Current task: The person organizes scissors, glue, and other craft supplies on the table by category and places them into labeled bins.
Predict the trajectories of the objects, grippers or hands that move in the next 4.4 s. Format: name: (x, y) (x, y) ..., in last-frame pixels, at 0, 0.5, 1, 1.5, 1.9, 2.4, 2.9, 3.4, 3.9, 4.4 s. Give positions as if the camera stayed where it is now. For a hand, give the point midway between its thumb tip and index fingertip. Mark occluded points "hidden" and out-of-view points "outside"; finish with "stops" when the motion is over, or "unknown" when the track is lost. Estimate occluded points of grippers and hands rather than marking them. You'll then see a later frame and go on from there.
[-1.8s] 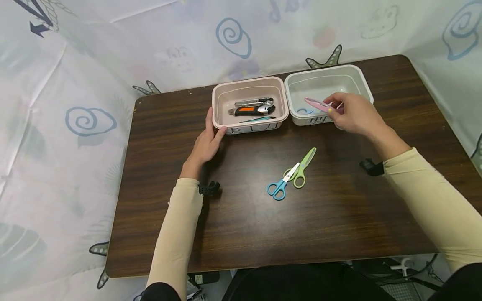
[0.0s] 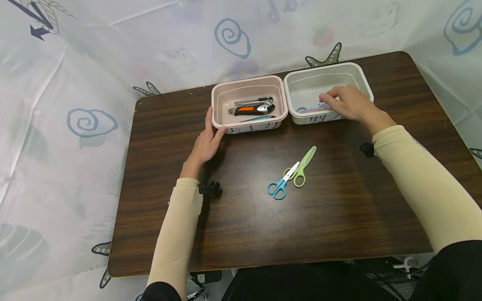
turquoise-handled scissors: (282, 181) (282, 181) (282, 181) (282, 181) (281, 181) (281, 182) (281, 182) (282, 180) (291, 162) (314, 119)
right hand: (315, 98) (313, 101) (286, 145) (275, 180) (275, 181) (274, 181) (275, 181) (277, 177) (285, 158) (308, 118)

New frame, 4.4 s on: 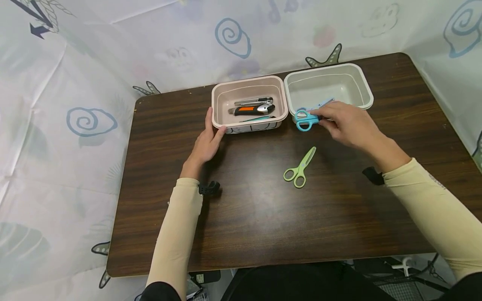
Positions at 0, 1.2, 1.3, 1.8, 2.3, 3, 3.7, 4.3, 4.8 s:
turquoise-handled scissors: (314, 120) (322, 107) stops
right hand: (308, 119) (317, 104) (316, 104) (318, 107) (322, 104) (309, 114) (295, 163) stops

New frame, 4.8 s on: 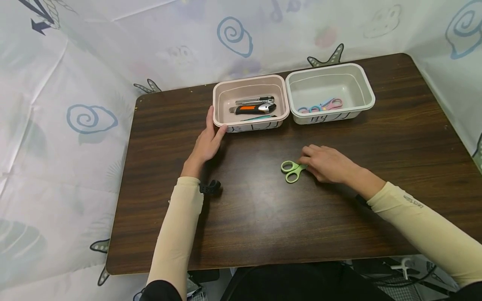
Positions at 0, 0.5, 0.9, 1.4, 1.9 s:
light green scissors: (302, 167) (304, 168) (304, 170) (313, 141) (330, 104)
right hand: (295, 166) (297, 169) (297, 170) (308, 142) (325, 106)

